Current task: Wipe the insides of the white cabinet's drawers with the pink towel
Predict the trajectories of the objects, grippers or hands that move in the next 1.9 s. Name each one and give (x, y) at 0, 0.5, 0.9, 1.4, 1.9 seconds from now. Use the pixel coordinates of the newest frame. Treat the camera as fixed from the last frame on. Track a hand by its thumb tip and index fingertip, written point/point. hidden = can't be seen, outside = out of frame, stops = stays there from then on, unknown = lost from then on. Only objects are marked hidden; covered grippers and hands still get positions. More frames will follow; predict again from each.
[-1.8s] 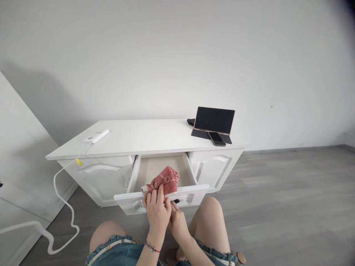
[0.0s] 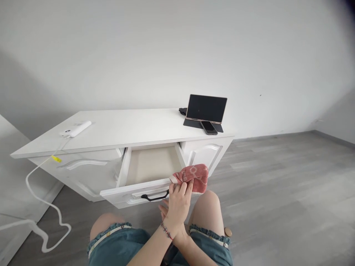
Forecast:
pink towel: (192, 177) (193, 190) (183, 195) (182, 189) (153, 187)
white drawer with black handle: (151, 180) (151, 180) (152, 178) (151, 179) (153, 168)
left hand: (185, 194)/(192, 182) (182, 198)/(189, 192) (175, 203)/(181, 197) (183, 198)/(180, 185) (158, 196)/(150, 188)

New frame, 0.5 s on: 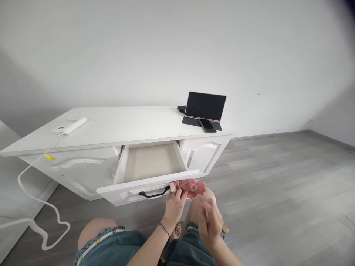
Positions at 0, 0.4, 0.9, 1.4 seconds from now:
pink towel: (191, 188) (181, 194) (180, 187) (150, 185)
white drawer with black handle: (150, 177) (149, 176) (149, 177) (151, 167)
left hand: (181, 196)/(187, 190) (173, 201)/(179, 195) (181, 196)/(178, 183) (155, 195)/(147, 186)
right hand: (201, 209)/(195, 203) (186, 174)/(182, 169) stops

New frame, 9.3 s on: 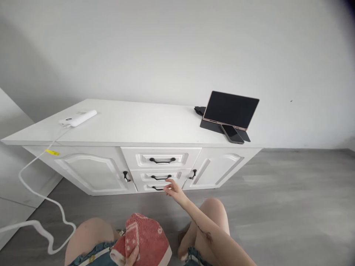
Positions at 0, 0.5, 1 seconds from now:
white drawer with black handle: (161, 176) (161, 176) (160, 186)
right hand: (164, 188)/(164, 181) (167, 186)/(165, 178) (165, 203)/(166, 202)

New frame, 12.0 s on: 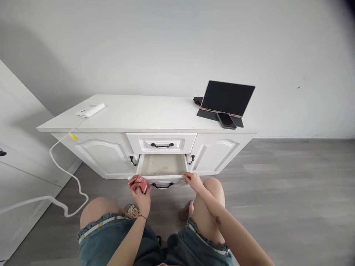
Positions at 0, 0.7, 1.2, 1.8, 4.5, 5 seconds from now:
pink towel: hidden (152, 176) (183, 172) (189, 181) (191, 182) (163, 202)
white drawer with black handle: (162, 174) (165, 170) (163, 170) (167, 167) (164, 170) (164, 170)
right hand: (185, 176)/(183, 176) (194, 171)/(192, 174) (195, 167)/(192, 173) (194, 162)/(190, 171) (193, 164)/(190, 171) (172, 186)/(169, 181)

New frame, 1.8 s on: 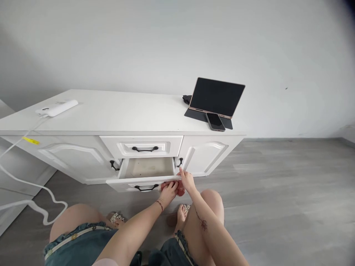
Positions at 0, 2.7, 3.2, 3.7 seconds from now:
pink towel: (175, 188) (176, 190) (141, 216) hidden
left hand: (174, 192)/(180, 188) (182, 195)/(181, 189) (136, 221)/(138, 212) unknown
right hand: (180, 167)/(176, 177) (178, 170)/(176, 177) (154, 196)/(152, 190) (146, 190)/(145, 192)

